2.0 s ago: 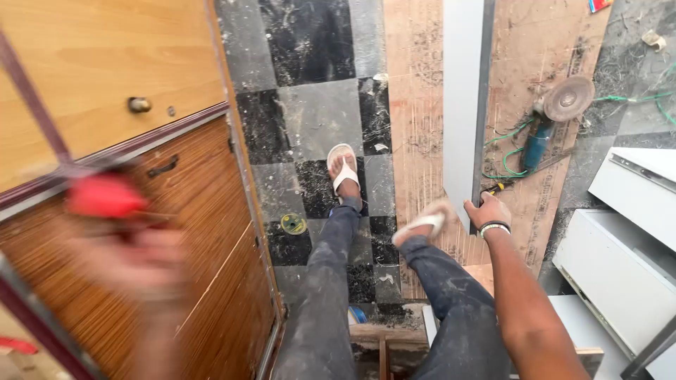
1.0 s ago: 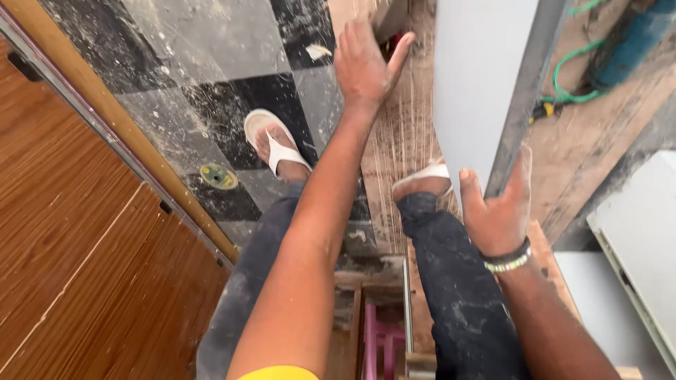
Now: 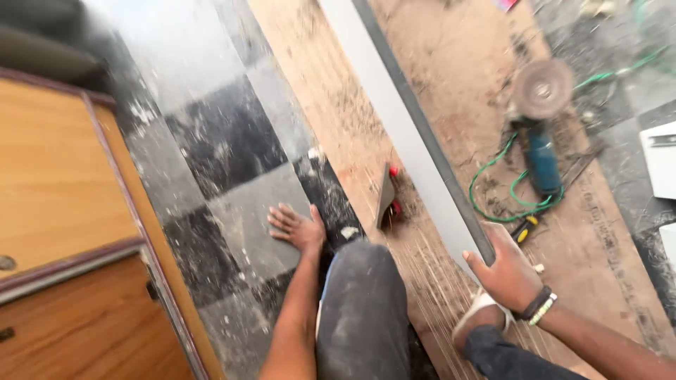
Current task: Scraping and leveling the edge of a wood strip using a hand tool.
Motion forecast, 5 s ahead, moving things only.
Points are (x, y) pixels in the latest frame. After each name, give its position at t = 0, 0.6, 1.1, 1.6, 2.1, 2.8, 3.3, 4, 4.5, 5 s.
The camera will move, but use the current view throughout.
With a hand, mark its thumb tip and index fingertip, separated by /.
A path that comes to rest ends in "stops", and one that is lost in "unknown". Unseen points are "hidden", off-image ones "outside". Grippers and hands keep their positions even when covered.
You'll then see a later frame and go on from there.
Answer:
black hand plane with red handles: (390, 195) (390, 195) (390, 187) (383, 178) (417, 288) outside (500, 357) (520, 321) (504, 295) (505, 282)
long gray laminated wood strip: (407, 132) (388, 89) (408, 132) (416, 151) (409, 135) (410, 149) (368, 101) (401, 177) (418, 155) (401, 128)
left hand: (314, 206)/(276, 206) (488, 189)/(420, 150) (477, 195)/(414, 154) (466, 196)/(411, 158) (458, 191)/(411, 153) (453, 191)/(412, 151) (426, 178)/(395, 164) (437, 194)/(397, 163) (466, 182)/(407, 155) (470, 187)/(411, 160)
right hand: (470, 253)/(479, 224) (468, 293)/(500, 248) (380, 234)/(398, 210) (373, 220)/(405, 196) (430, 320)/(440, 303) outside outside outside/(558, 356) (525, 375)/(530, 355) (528, 365)/(536, 339)

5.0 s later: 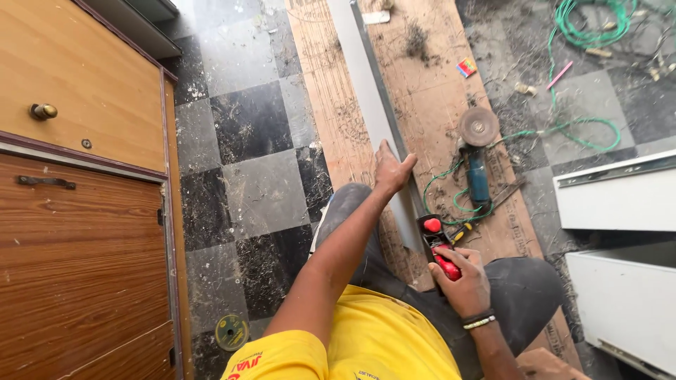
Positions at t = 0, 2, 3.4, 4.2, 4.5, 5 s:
black hand plane with red handles: (438, 246) (440, 239) (436, 251) (434, 244) (427, 234) (423, 227)
long gray laminated wood strip: (376, 118) (380, 112) (391, 170) (394, 175) (393, 172) (390, 168)
right hand: (432, 266)/(440, 248) (432, 261)/(439, 245) (430, 261)/(439, 250) (424, 263)/(431, 249) (420, 252)/(428, 241) (416, 240)/(423, 233)

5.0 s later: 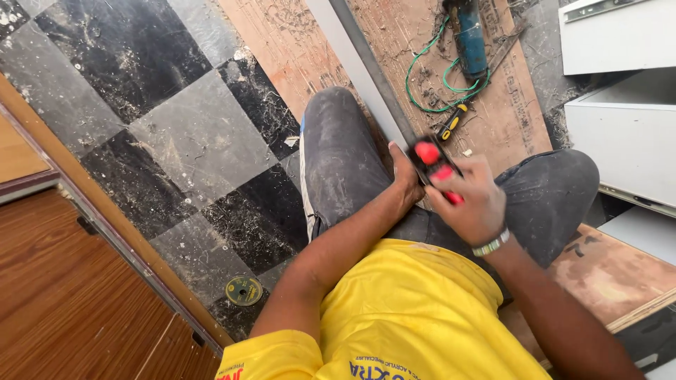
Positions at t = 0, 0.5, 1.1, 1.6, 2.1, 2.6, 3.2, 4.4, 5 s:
black hand plane with red handles: (437, 170) (383, 59) (368, 46) outside (452, 203) (375, 46) (395, 83) (413, 134) (372, 12)
long gray laminated wood strip: (361, 76) (363, 81) (358, 82) (377, 97) (370, 89) (370, 88) (365, 86) (358, 67) (381, 92)
left hand: (392, 142)/(436, 143) (389, 140)/(425, 145) (388, 145)/(424, 157) (391, 141)/(427, 145) (393, 144)/(433, 147) (387, 139)/(424, 143) (390, 140)/(427, 140) (390, 133)/(429, 134) (394, 133)/(428, 133)
right hand: (431, 189)/(439, 180) (377, 93)/(385, 85) (366, 77)/(376, 74) (326, 43)/(333, 17) (439, 220)/(446, 203) (372, 86)/(379, 68) (389, 111)/(395, 95) (407, 159)/(411, 141) (370, 54)/(377, 42)

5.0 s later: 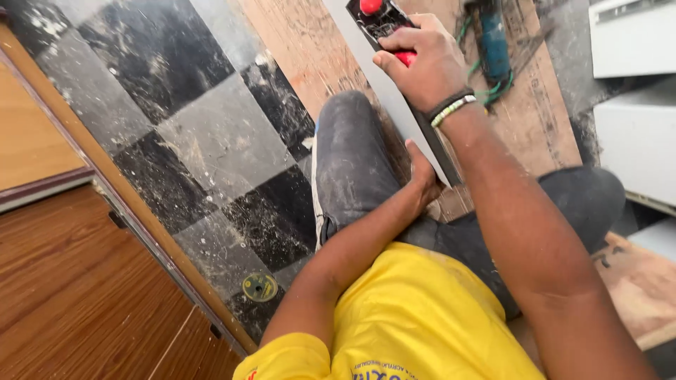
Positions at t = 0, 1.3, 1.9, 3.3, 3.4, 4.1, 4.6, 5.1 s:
black hand plane with red handles: (386, 26) (436, 148) (467, 197) (450, 149) (470, 197) (460, 182) (398, 9) (443, 118)
long gray laminated wood strip: (396, 100) (374, 71) (388, 89) (382, 78) (389, 86) (387, 87) (392, 85) (385, 79)
right hand: (384, 67)/(390, 55) (428, 166)/(429, 146) (455, 213)/(459, 194) (442, 168)/(444, 149) (458, 215)/(463, 195) (450, 201)/(454, 182) (394, 53)/(400, 38) (437, 151)/(438, 139)

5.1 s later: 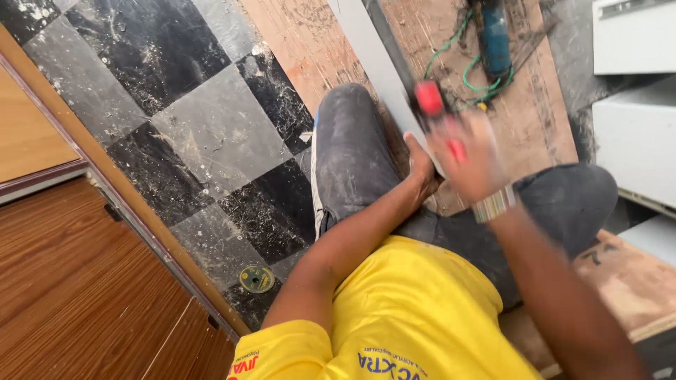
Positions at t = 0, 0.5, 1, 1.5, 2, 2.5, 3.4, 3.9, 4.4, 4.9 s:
black hand plane with red handles: (439, 119) (471, 199) (418, 67) (431, 105) (384, 36) (464, 200) (435, 104) (472, 201) (408, 50) (429, 100)
long gray laminated wood strip: (382, 76) (388, 81) (376, 69) (381, 67) (381, 85) (390, 88) (383, 69) (382, 75) (381, 69) (378, 70)
left hand: (407, 137)/(446, 141) (407, 136)/(442, 136) (405, 132)/(440, 127) (408, 131)/(449, 129) (404, 135)/(440, 134) (405, 136)/(438, 137) (402, 132)/(444, 131) (402, 131)/(436, 133) (401, 129)/(437, 138) (403, 132)/(437, 144)
right hand: (432, 152)/(434, 140) (456, 214)/(464, 199) (404, 106)/(415, 80) (431, 143)/(433, 122) (389, 80)/(393, 61) (454, 216)/(458, 199) (433, 139)/(436, 121) (461, 218)/(465, 202) (407, 88)/(412, 67) (428, 134)/(431, 116)

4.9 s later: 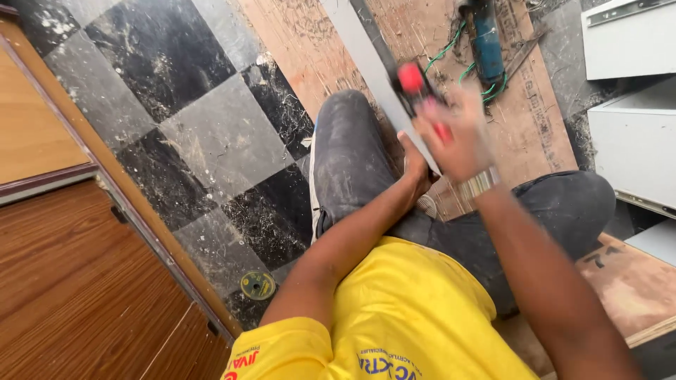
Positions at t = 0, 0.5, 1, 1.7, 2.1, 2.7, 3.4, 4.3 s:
black hand plane with red handles: (421, 98) (461, 194) (394, 35) (382, 12) (456, 187) (452, 181) (446, 164) (465, 177)
long gray laminated wood strip: (375, 76) (382, 84) (381, 82) (384, 85) (386, 88) (379, 83) (379, 76) (382, 82)
right hand: (421, 131)/(423, 114) (451, 212)/(456, 198) (395, 77)/(400, 59) (381, 50)/(387, 37) (449, 207)/(452, 191) (442, 199)/(445, 180) (438, 185)/(441, 165) (455, 197)/(460, 181)

